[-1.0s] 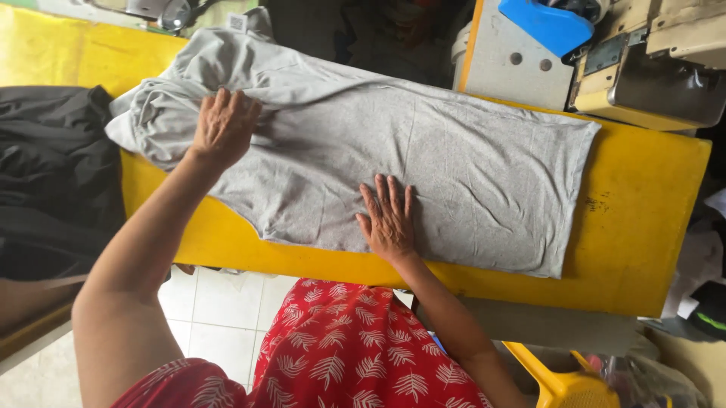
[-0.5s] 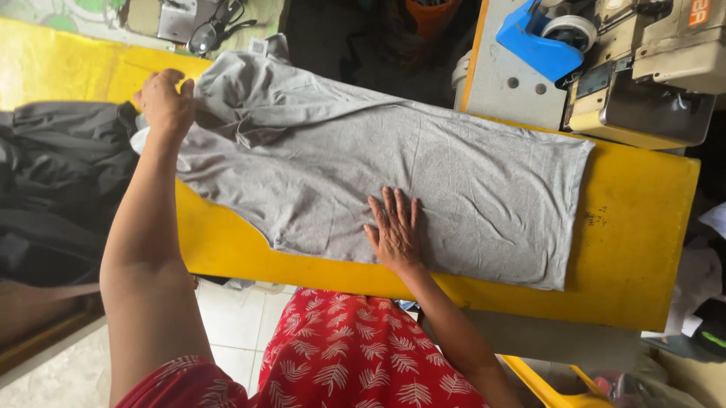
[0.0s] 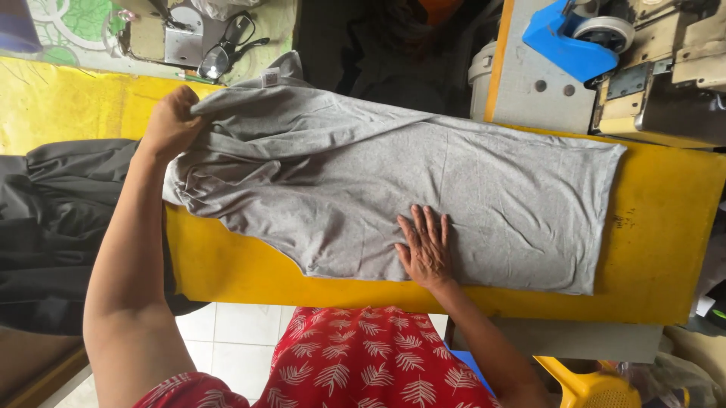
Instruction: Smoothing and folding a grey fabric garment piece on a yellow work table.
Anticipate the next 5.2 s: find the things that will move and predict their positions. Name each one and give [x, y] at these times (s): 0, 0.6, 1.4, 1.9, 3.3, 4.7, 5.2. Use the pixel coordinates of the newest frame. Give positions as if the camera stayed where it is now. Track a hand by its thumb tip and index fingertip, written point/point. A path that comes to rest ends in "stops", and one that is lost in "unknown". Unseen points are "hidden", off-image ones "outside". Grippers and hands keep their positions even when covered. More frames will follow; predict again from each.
grey fabric garment: [391, 193] [389, 191] [378, 186] stops
left hand: [206, 116]/[198, 106] [185, 113]/[171, 114] [269, 126]/[268, 125] [266, 127]/[264, 124] [355, 126]/[352, 114] [324, 111]/[321, 109] [330, 99]/[320, 97]

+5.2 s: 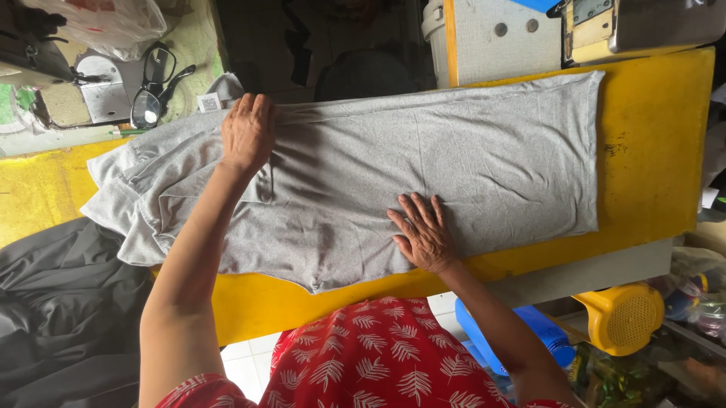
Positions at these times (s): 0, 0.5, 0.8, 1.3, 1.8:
grey fabric garment: [352, 186] [350, 186] [350, 190] [352, 187] [362, 200]
left hand: [279, 109]/[268, 111] [324, 105]/[314, 106] [321, 103]/[307, 100] [388, 244]/[391, 210] [320, 248]/[289, 224]
right hand: [394, 237]/[387, 212] [395, 237]/[387, 212] [396, 237]/[388, 213] [424, 213]/[429, 186] [493, 198]/[510, 174]

